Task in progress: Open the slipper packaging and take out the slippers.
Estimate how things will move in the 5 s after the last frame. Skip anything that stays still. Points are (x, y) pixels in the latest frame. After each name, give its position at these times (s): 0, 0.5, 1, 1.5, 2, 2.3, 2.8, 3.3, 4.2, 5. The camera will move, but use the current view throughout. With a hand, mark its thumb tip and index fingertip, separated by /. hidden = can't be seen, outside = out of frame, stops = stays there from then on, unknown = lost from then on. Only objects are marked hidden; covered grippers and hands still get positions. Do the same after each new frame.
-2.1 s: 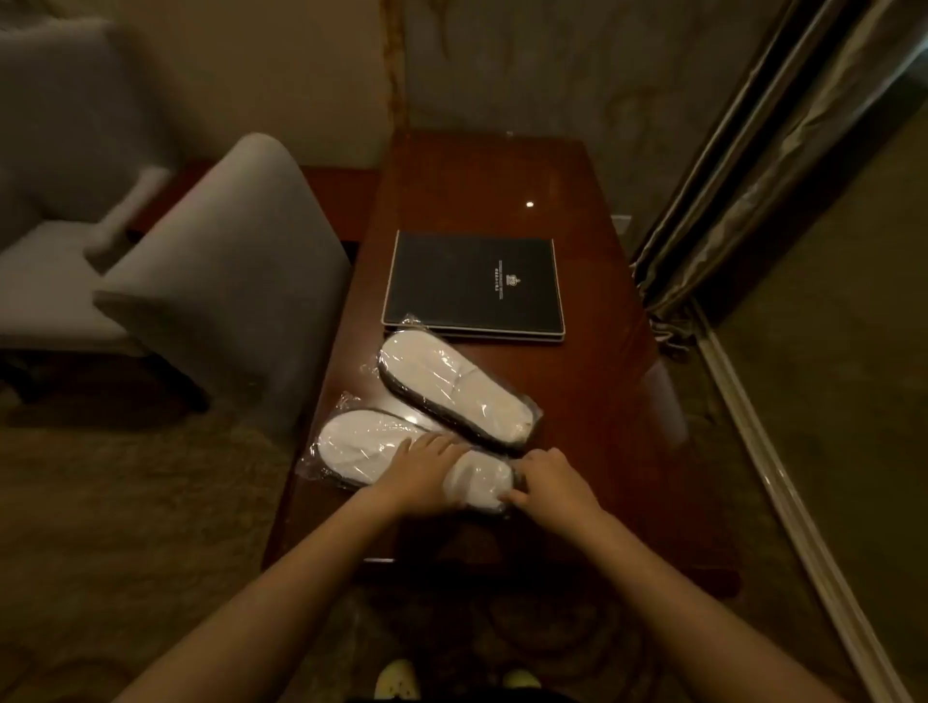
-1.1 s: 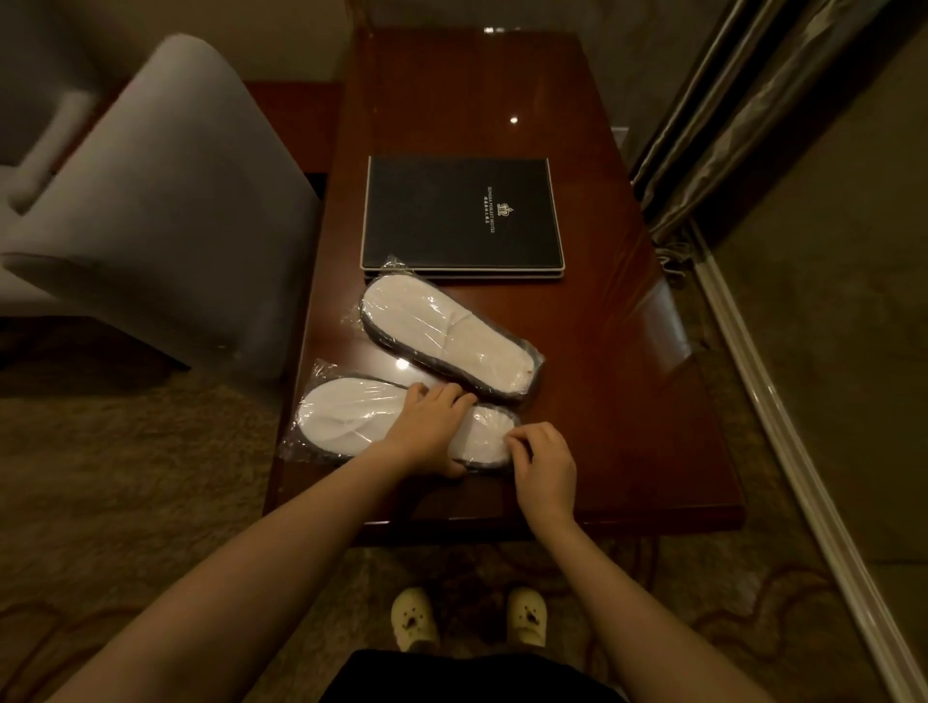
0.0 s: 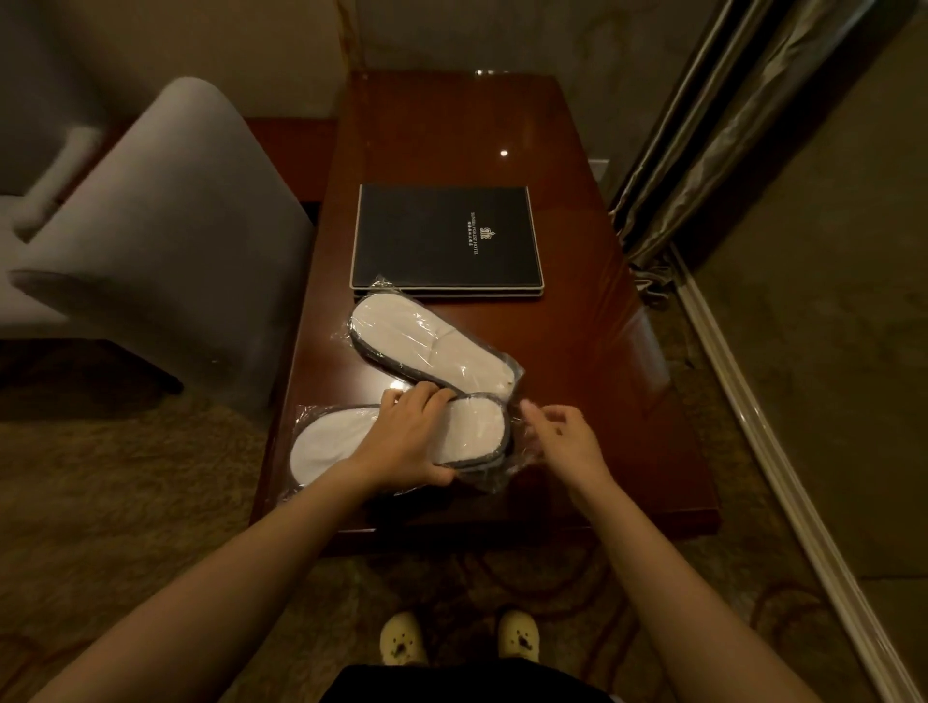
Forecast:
white slipper with dark trim: (399, 439) (413, 439) (417, 442) (474, 413) (480, 427) (504, 407) (511, 437) (601, 370) (590, 356) (589, 373)
white slipper with dark trim: hidden hidden hidden (507, 447) (506, 467) (527, 449) (528, 483) (602, 417) hidden hidden
stacked pair of white slippers: (432, 346) (432, 346) (432, 346) (432, 346) (432, 346) (432, 346) (432, 346) (432, 346) (452, 337) (458, 330)
clear plastic slipper bag: (402, 442) (421, 442) (418, 446) (415, 441) (389, 440) (370, 427) (365, 414) (388, 427) (416, 445) (416, 445)
clear plastic slipper bag: (435, 346) (435, 346) (435, 346) (435, 346) (435, 346) (435, 346) (435, 346) (435, 346) (452, 337) (453, 333)
left hand: (459, 473)/(454, 388) (472, 465)/(463, 380) (479, 466)/(465, 376) (471, 470)/(453, 364) (464, 478)/(451, 371) (446, 481)/(421, 362) (449, 483)/(462, 372) (441, 474)/(442, 390) (455, 393)/(485, 329) (476, 399)/(502, 331)
right hand: (526, 401)/(532, 412) (563, 444)/(549, 437) (504, 410)/(513, 401) (556, 364)/(554, 373) (512, 389)/(499, 369) (552, 361)/(536, 350) (524, 421)/(534, 419) (623, 358)/(621, 360) (559, 363)/(567, 348) (517, 361)/(518, 364)

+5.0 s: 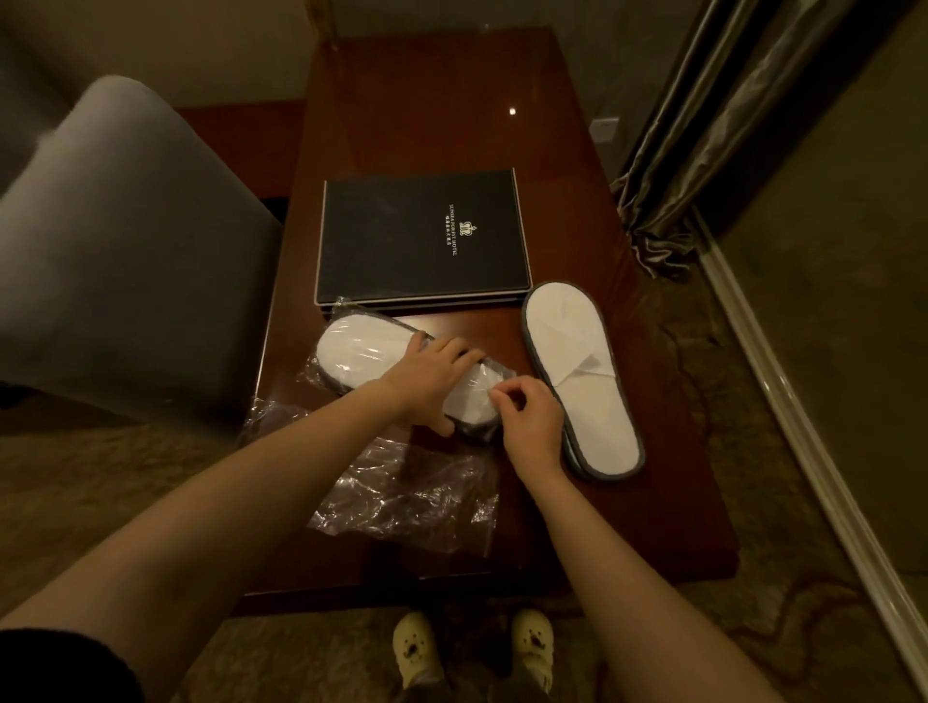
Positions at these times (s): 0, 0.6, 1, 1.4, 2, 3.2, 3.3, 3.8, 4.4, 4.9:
stacked pair of white slippers: (413, 371) (433, 344) (437, 366) (452, 408) (451, 409) (678, 496) (725, 477) (713, 360) (677, 361) (683, 364)
clear plastic slipper bag: (410, 371) (445, 334) (465, 342) (470, 372) (460, 358) (423, 348) (428, 358) (398, 383) stops
left hand: (453, 429)/(482, 348) (474, 376)/(471, 264) (478, 386)/(471, 269) (491, 430)/(509, 294) (471, 422)/(468, 279) (400, 365)/(453, 312) (400, 369)/(457, 324) (501, 389)/(495, 336) (583, 367)/(538, 365) (595, 365)/(569, 367)
right hand: (495, 389)/(497, 392) (547, 307)/(560, 303) (573, 349)/(572, 342) (602, 266)/(599, 270) (524, 338)/(527, 341) (658, 412)/(649, 395) (698, 410)/(697, 396) (701, 349)/(697, 344) (662, 363)/(659, 357) (666, 367)/(663, 359)

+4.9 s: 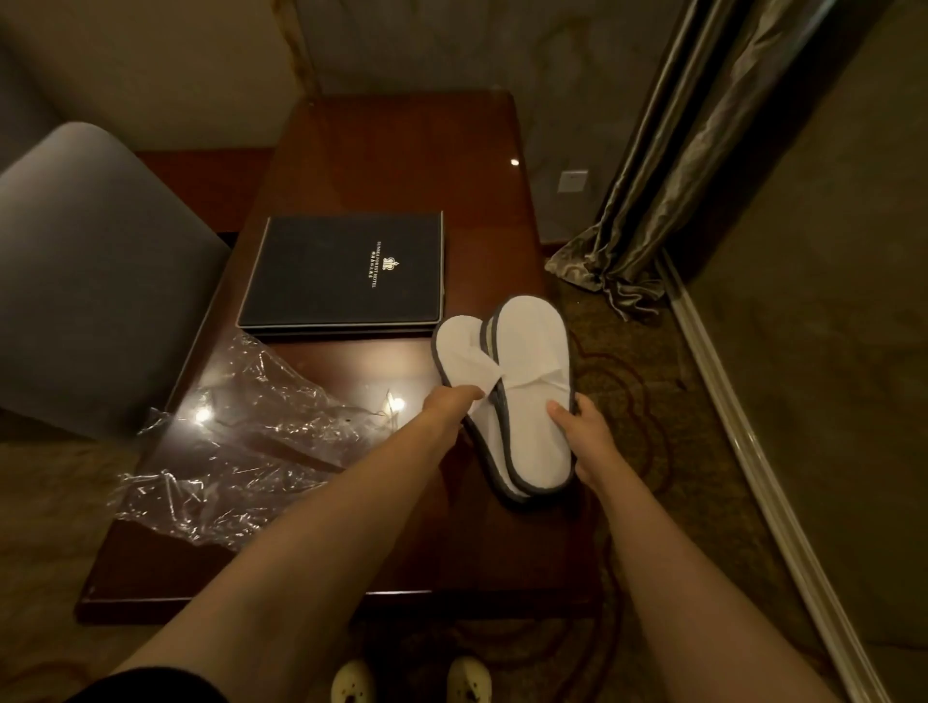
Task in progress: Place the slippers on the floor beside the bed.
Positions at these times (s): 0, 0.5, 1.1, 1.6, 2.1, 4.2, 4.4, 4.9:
white slipper with dark trim: (481, 406) (225, 356) outside outside outside outside outside outside
stacked pair of white slippers: (532, 393) (465, 298) outside outside outside outside stops
left hand: (481, 394)/(466, 395) (386, 321)/(373, 306) outside outside outside outside outside outside
right hand: (549, 399)/(555, 392) (488, 321)/(490, 304) outside outside outside outside outside outside

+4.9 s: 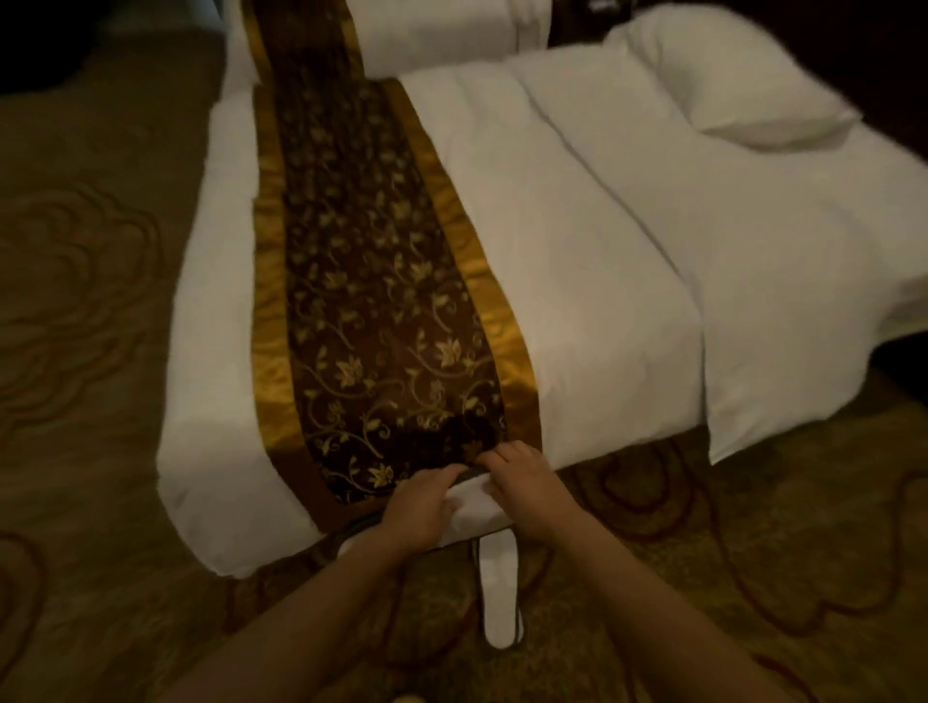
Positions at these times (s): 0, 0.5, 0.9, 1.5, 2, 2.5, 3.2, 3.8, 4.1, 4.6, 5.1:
white slipper with dark trim: (450, 519) (215, 370) outside outside outside outside outside outside outside outside outside
left hand: (461, 489)/(464, 458) (257, 328)/(277, 291) outside outside outside outside outside outside outside outside outside
right hand: (484, 476)/(473, 453) (299, 300)/(298, 284) outside outside outside outside outside outside outside outside outside

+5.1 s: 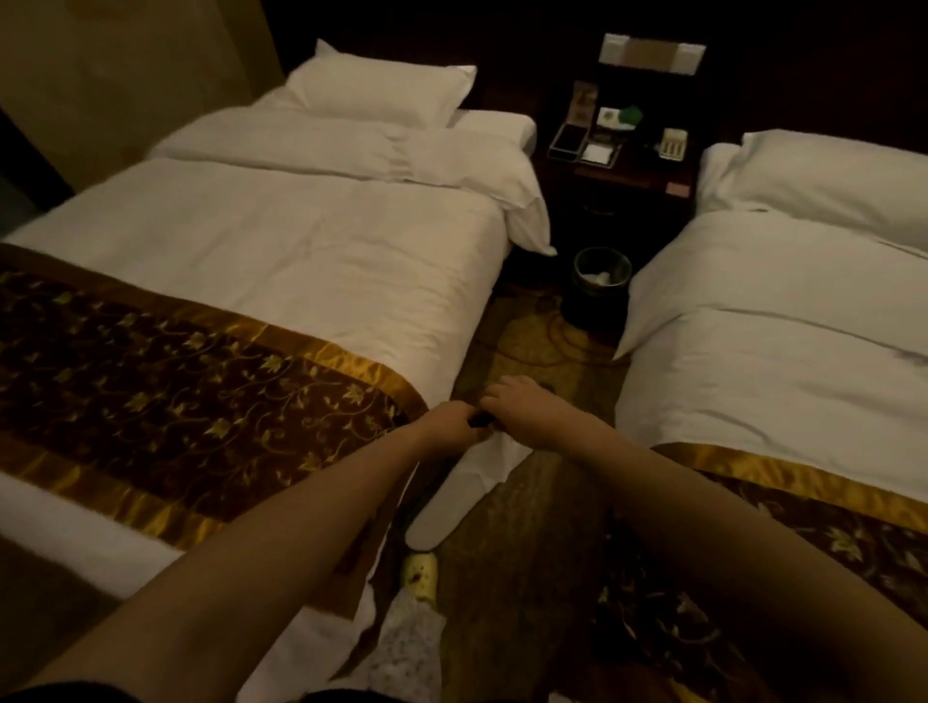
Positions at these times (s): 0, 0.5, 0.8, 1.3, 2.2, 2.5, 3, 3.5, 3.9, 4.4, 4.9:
white slipper with dark trim: (468, 475) (502, 353) (522, 398) (515, 432) (525, 434) stops
white slipper with dark trim: hidden hidden hidden (508, 442) (500, 455) (497, 454) (499, 455) (511, 455) (510, 475) stops
left hand: (489, 429)/(477, 437) (474, 348)/(483, 351) (484, 388)/(496, 396) (489, 435)/(493, 436) (479, 459)/(480, 460) (477, 465)/(479, 464) (479, 464)/(483, 464) (472, 445)/(478, 448) (476, 472)/(472, 462) (474, 473)/(469, 465) (487, 460)/(483, 448)
right hand: (491, 417)/(481, 406) (467, 367)/(498, 330) (495, 408)/(509, 381) (500, 442)/(503, 419) (510, 442)/(516, 421) (512, 447)/(516, 424) (491, 469)/(494, 439) (511, 463)/(502, 447) (511, 496)/(515, 462) (506, 503)/(516, 468) (504, 486)/(517, 467)

